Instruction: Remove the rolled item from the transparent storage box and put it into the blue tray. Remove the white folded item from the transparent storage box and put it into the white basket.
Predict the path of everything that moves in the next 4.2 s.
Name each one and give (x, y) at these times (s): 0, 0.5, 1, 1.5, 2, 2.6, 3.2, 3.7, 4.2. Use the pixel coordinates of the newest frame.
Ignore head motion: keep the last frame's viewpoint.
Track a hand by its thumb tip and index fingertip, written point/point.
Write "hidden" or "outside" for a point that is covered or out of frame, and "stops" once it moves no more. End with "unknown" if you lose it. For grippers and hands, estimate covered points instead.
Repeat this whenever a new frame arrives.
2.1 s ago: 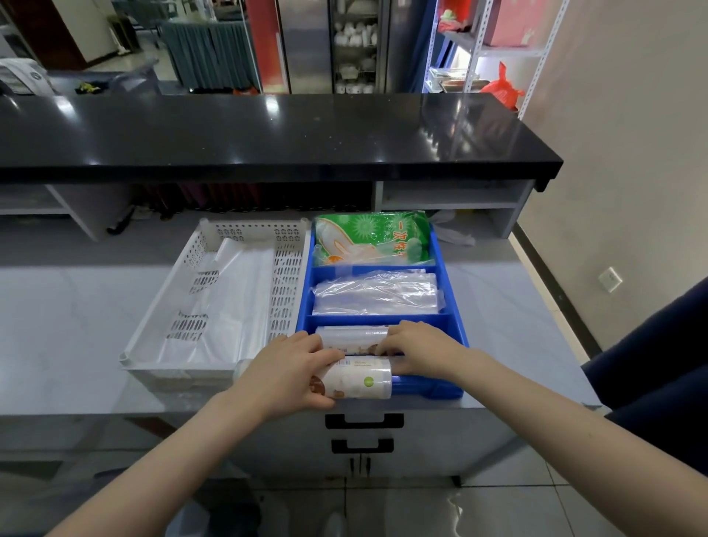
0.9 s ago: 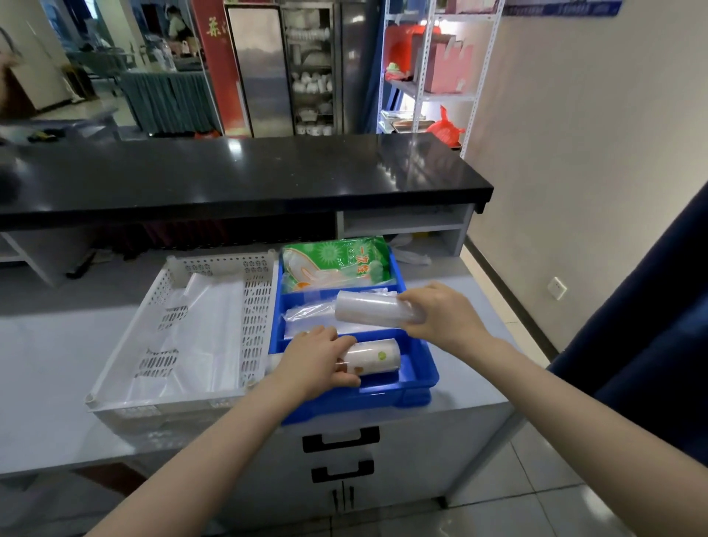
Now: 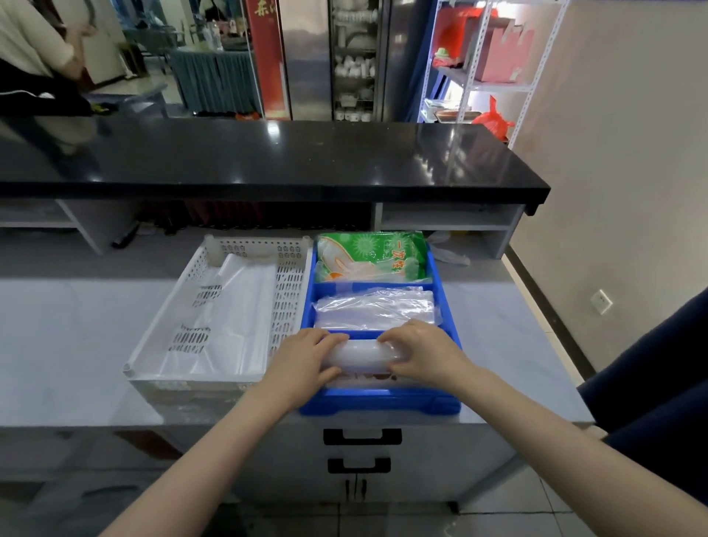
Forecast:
left hand: (343, 366)/(347, 328) (297, 387)/(298, 346) outside outside outside outside outside outside outside
right hand: (388, 364)/(377, 338) (351, 363)/(343, 344) outside outside outside outside outside outside outside

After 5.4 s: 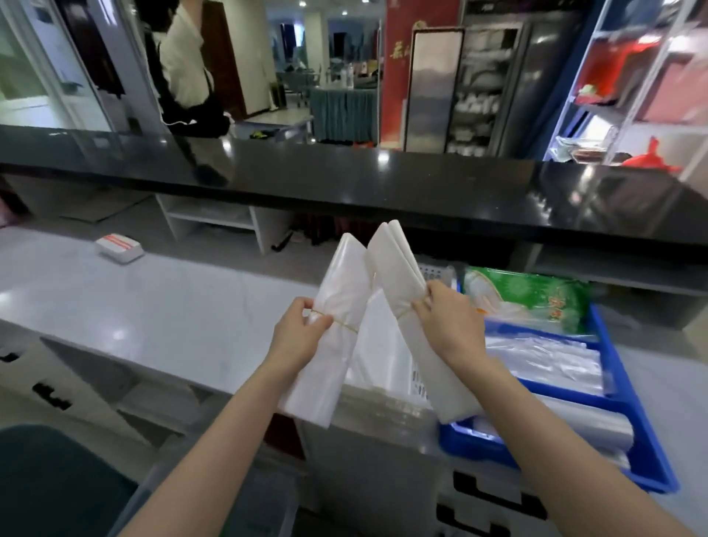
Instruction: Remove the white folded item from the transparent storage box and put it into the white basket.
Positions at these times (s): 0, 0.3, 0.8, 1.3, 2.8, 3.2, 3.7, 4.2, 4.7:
folded white bag bundle: (418, 319) (414, 288) (385, 309) (386, 314) (398, 356) stops
folded white bag bundle: (335, 327) (361, 292) (351, 309) (356, 305) (356, 305) (354, 323) (360, 326) (351, 358) hidden
loose white plastic bags: (378, 349) (378, 349) (378, 349) (378, 349) (418, 234) (379, 247) (407, 314) (377, 290) (393, 329)
left hand: (331, 316)/(322, 313) (358, 285)/(351, 282) (376, 313)/(373, 287) (396, 341)/(390, 298) (435, 367)/(420, 327) (384, 372)/(386, 345) (373, 332)/(366, 309) (378, 294)/(362, 271) (392, 344)/(380, 318)
right hand: (422, 297)/(427, 301) (422, 279)/(428, 284) (395, 307)/(400, 315) (398, 333)/(408, 309) (440, 208)/(437, 220) (414, 226)/(410, 233) (442, 313)/(444, 307) (404, 290)/(406, 280) (404, 331)/(412, 309)

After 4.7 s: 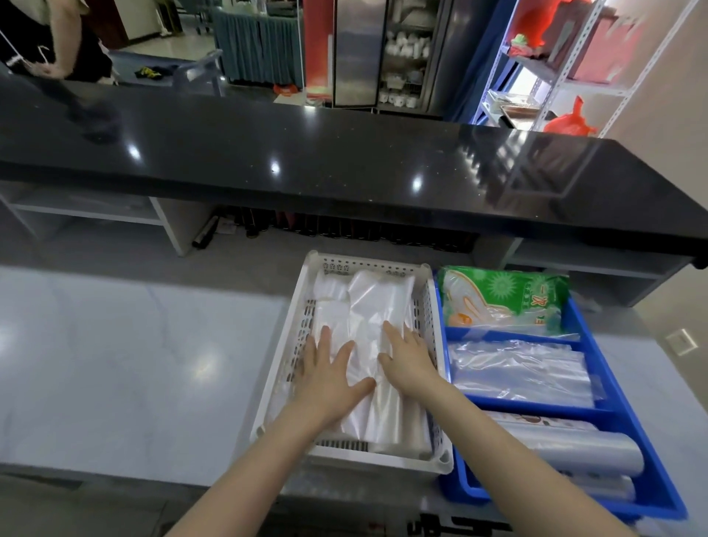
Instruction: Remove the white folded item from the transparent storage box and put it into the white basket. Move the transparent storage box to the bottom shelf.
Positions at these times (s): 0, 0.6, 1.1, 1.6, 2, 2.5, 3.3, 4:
left hand: (374, 378)/(352, 340) (364, 358)/(350, 320) (329, 364)/(318, 334) outside outside outside outside outside
right hand: (382, 353)/(387, 321) (373, 349)/(385, 323) (340, 349)/(344, 319) outside outside outside outside outside

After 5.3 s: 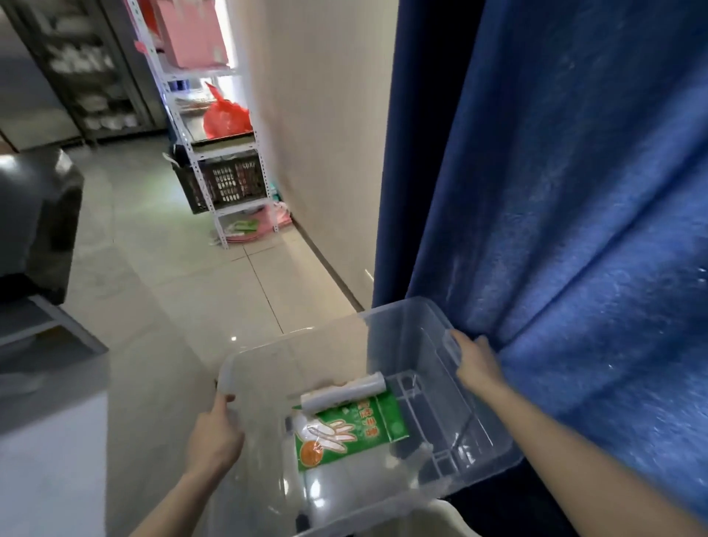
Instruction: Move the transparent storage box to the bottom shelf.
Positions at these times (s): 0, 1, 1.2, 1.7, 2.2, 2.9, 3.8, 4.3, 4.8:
transparent storage box: (360, 426) (247, 208) (223, 188) (150, 153) (92, 132) (84, 116) (117, 123) (148, 171) (153, 176)
left hand: (235, 419)/(231, 398) (174, 229)/(173, 220) (154, 208)/(152, 201) (88, 170)/(85, 166) (28, 144)/(23, 142) (39, 120)/(42, 117) (107, 119)/(115, 118) (148, 164)/(155, 161) (160, 170)/(166, 167)
right hand: (459, 362)/(451, 330) (305, 184)/(300, 177) (273, 167)/(270, 159) (200, 138)/(192, 131) (139, 118)/(128, 113) (136, 118)/(139, 115) (142, 139)/(154, 137) (166, 187)/(173, 187) (169, 189)/(177, 189)

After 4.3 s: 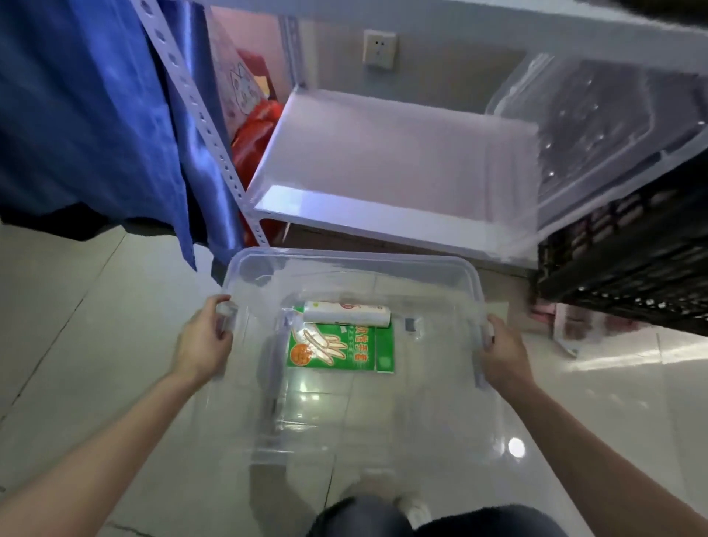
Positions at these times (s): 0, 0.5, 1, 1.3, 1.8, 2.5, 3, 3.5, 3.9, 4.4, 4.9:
transparent storage box: (352, 360) (360, 355) (381, 339) stops
transparent box lid: (592, 144) (592, 144) (590, 166) (584, 159) (561, 198) (555, 276) (556, 294) (481, 299) (394, 319) (411, 352) (368, 347)
left hand: (223, 335)/(227, 301) (265, 315)/(260, 286) (499, 216)/(509, 191) (560, 214)/(577, 188) (558, 213)/(592, 165) (598, 260)/(688, 213) (636, 282)/(671, 243) (550, 351)/(620, 365) (415, 369)/(481, 368) (352, 379)/(357, 325) (273, 325)/(262, 302)
right hand: (484, 346)/(479, 325) (477, 342)/(479, 319) (582, 207)/(653, 183) (593, 183)/(631, 158) (547, 255)/(586, 221) (613, 416)/(651, 369) (635, 457)/(693, 406) (696, 461)/outside (605, 363)/(586, 363) (529, 380)/(545, 347) (479, 370)/(488, 338)

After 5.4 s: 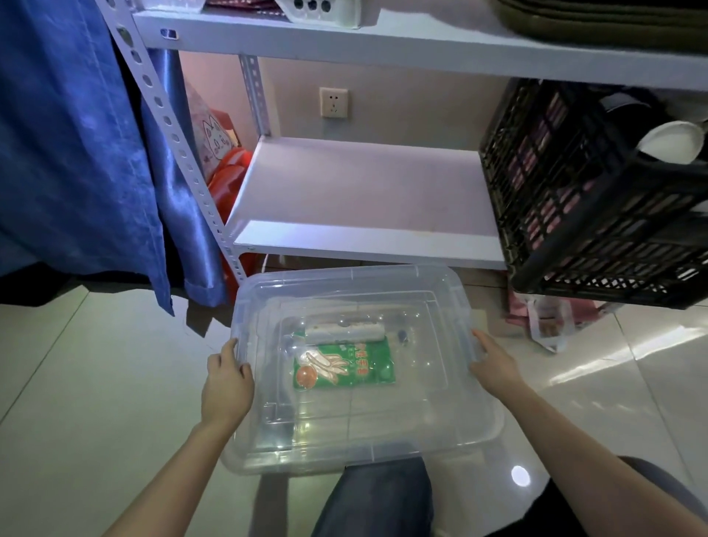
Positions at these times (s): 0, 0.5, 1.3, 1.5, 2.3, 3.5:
transparent storage box: (360, 371) (360, 371) (363, 369) (362, 370) (401, 291) (389, 189)
transparent box lid: (360, 363) (357, 362) (364, 362) (363, 363) (404, 259) (392, 140)
left hand: (242, 365)/(233, 341) (247, 356)/(218, 349) (242, 359)/(226, 351) (248, 366)/(228, 343) (209, 256)/(180, 206) (294, 212)/(280, 170)
right hand: (472, 367)/(472, 332) (458, 347)/(481, 333) (472, 351)/(475, 334) (469, 360)/(483, 336) (583, 260)/(609, 224) (517, 151)/(536, 120)

